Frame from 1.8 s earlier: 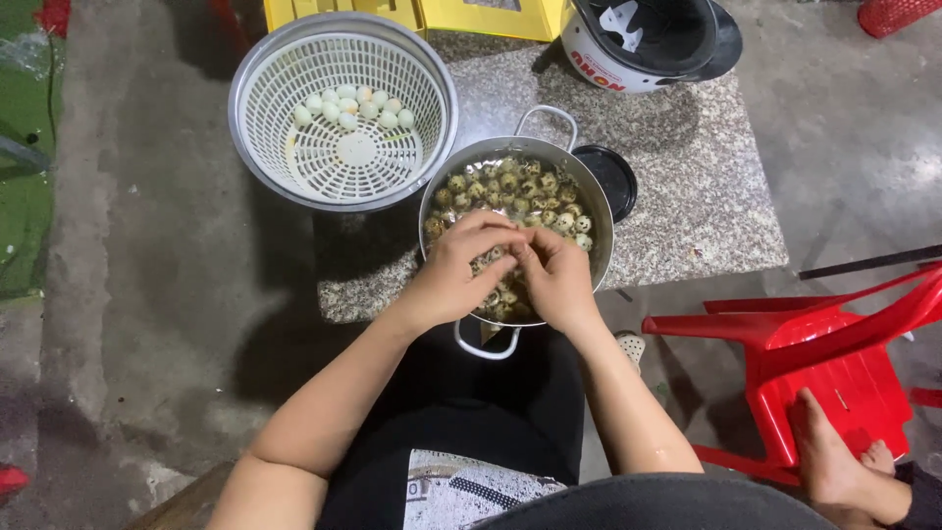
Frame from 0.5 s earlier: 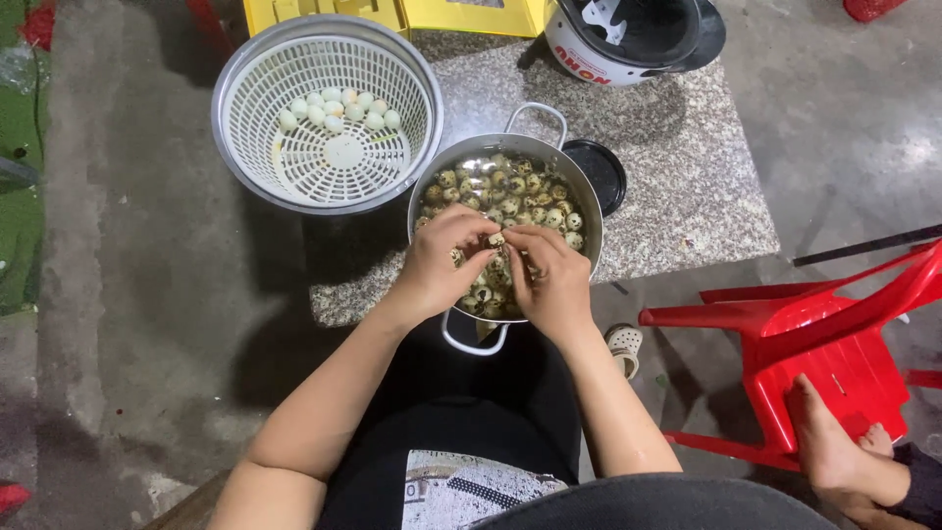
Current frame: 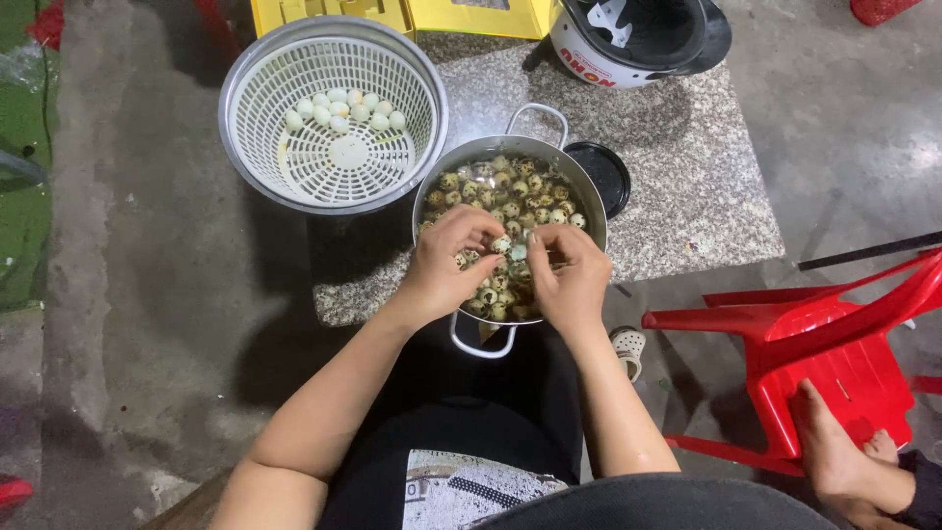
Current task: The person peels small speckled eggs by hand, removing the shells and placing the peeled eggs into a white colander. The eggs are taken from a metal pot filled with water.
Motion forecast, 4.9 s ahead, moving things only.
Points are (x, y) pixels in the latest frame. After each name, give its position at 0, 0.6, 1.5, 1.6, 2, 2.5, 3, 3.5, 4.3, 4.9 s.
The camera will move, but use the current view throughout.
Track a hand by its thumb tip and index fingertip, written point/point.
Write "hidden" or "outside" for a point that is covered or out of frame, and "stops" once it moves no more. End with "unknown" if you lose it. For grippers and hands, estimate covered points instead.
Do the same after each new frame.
left hand: (500, 258)/(503, 231) (507, 257)/(502, 233) (508, 257)/(508, 236) (509, 254)/(513, 231) (515, 257)/(512, 230) (511, 255)/(522, 225) (512, 259)/(506, 233) stops
right hand: (538, 236)/(530, 242) (537, 233)/(530, 238) (524, 239)/(524, 250) (520, 241)/(520, 250) (541, 236)/(538, 261) (530, 237)/(524, 239) (529, 241)/(520, 236) (533, 240)/(522, 236) (548, 236)/(537, 242) (534, 240)/(526, 240)

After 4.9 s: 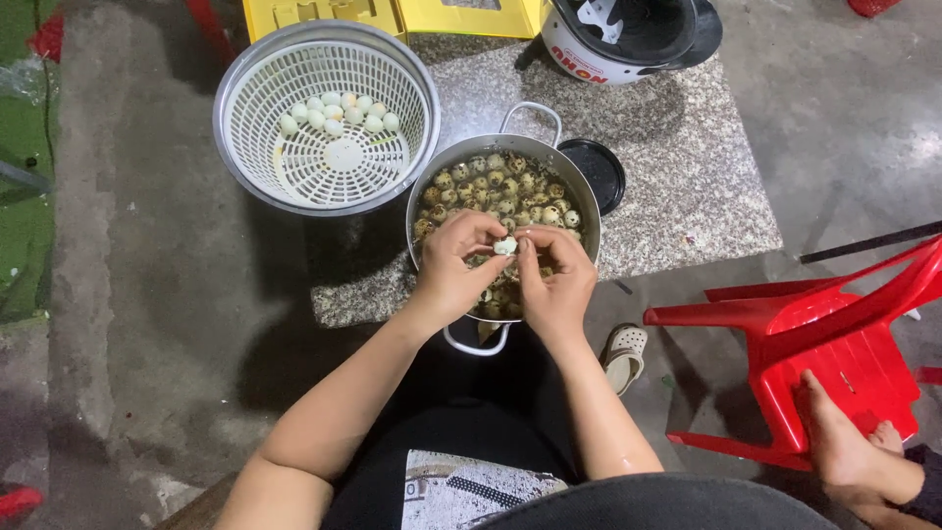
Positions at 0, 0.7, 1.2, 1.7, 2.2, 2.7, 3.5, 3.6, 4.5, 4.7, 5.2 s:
right hand: (527, 238)/(519, 238) (526, 238)/(515, 238) (522, 239)/(518, 238) (519, 241)/(517, 236) (547, 232)/(539, 258) (530, 238)/(523, 240) (526, 235)/(523, 242) (530, 234)/(526, 242) (537, 234)/(525, 244) (526, 238)/(522, 244) (550, 233)/(530, 251)

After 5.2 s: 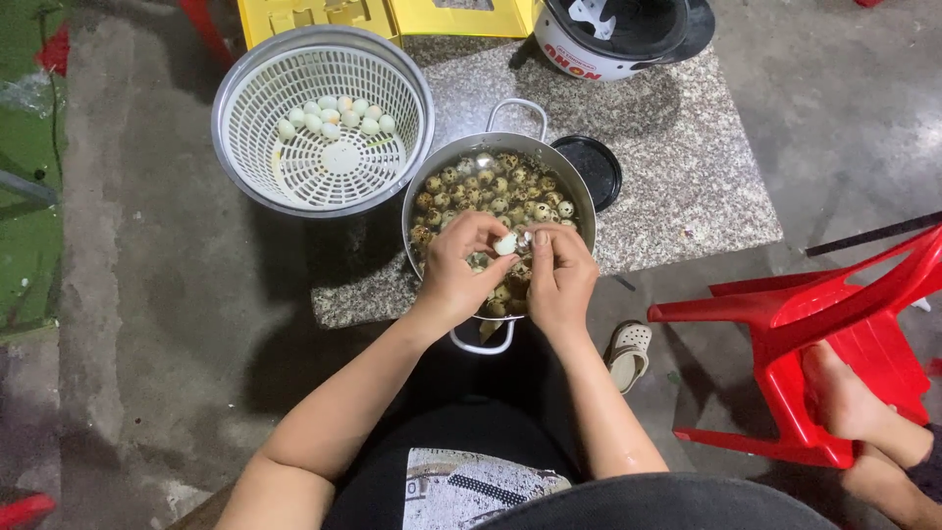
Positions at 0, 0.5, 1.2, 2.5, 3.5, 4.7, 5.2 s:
small quail egg: (505, 244) (504, 246) (501, 245) (509, 244) hidden (438, 221) (444, 199)
left hand: (510, 256)/(504, 232) (511, 254)/(498, 232) (509, 259)/(508, 231) (515, 240)/(518, 222) (468, 242)/(483, 221) (442, 232)/(451, 216) (449, 204)/(459, 194)
right hand: (544, 230)/(525, 248) (526, 235)/(517, 241) (521, 237)/(513, 245) (569, 212)/(554, 226) (504, 271)/(502, 237) (503, 241)/(495, 223) (490, 219)/(489, 206)

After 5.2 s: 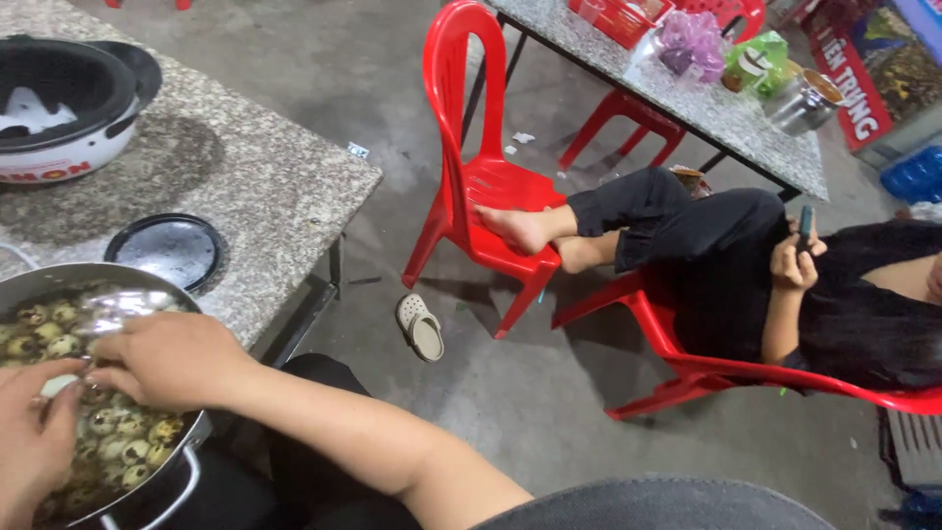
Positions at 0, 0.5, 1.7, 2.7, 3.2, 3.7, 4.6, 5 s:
small quail egg: (60, 386) (72, 356) (64, 358) (48, 323) (39, 304) outside stops
small quail egg: hidden hidden hidden hidden (241, 342) (162, 322) (78, 379) (68, 390)
left hand: (76, 383)/(82, 362) (86, 361)/(87, 333) (82, 359)/(64, 344) outside (80, 299)/(58, 259) (176, 336)/(154, 313) (98, 384)/(74, 362) (88, 392)/(70, 368)
right hand: (87, 377)/(95, 358) (143, 350)/(134, 342) (129, 357)/(116, 334) (154, 438)/(131, 422) (240, 352)/(237, 331) (171, 316)/(169, 312) (114, 354)/(104, 360) (81, 377)/(66, 381)

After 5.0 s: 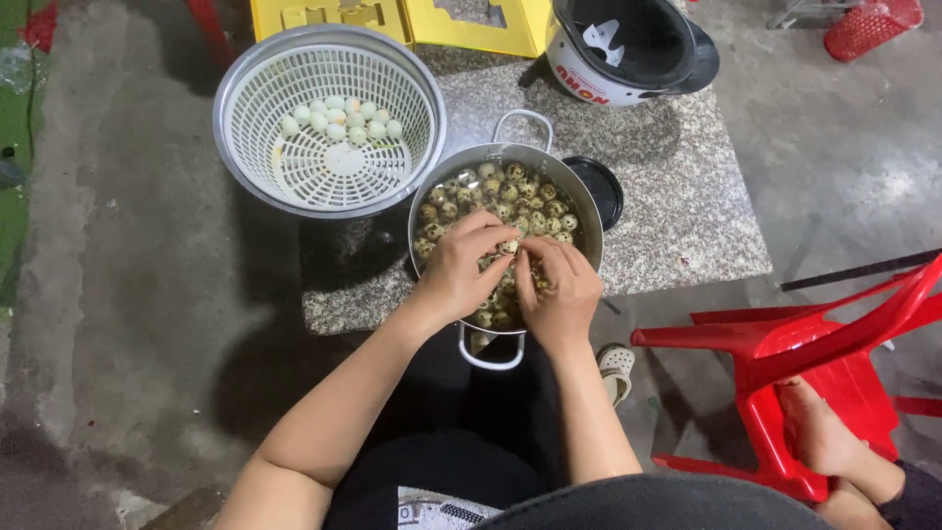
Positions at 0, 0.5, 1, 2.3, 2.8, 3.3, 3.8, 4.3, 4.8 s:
right hand: (524, 246)/(521, 243) (531, 243)/(527, 247) (541, 244)/(534, 261) (532, 246)/(523, 247) (527, 248)/(525, 244) (532, 247)/(530, 244) (522, 250)/(526, 243) (552, 246)/(543, 249) (531, 248)/(527, 248)

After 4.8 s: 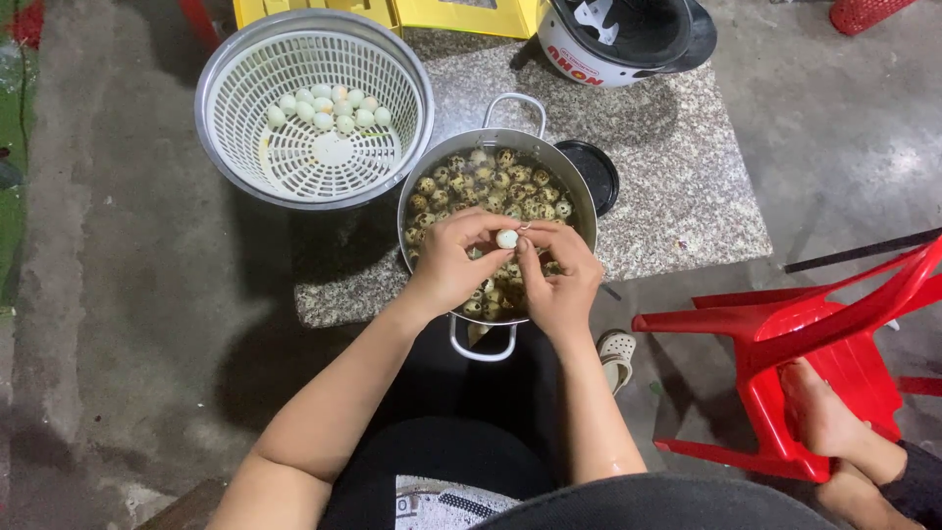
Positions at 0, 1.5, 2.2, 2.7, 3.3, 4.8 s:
right hand: (523, 236)/(519, 235) (528, 232)/(524, 238) (524, 236)/(523, 241) (553, 228)/(547, 240) (533, 232)/(526, 243) (527, 233)/(520, 236)

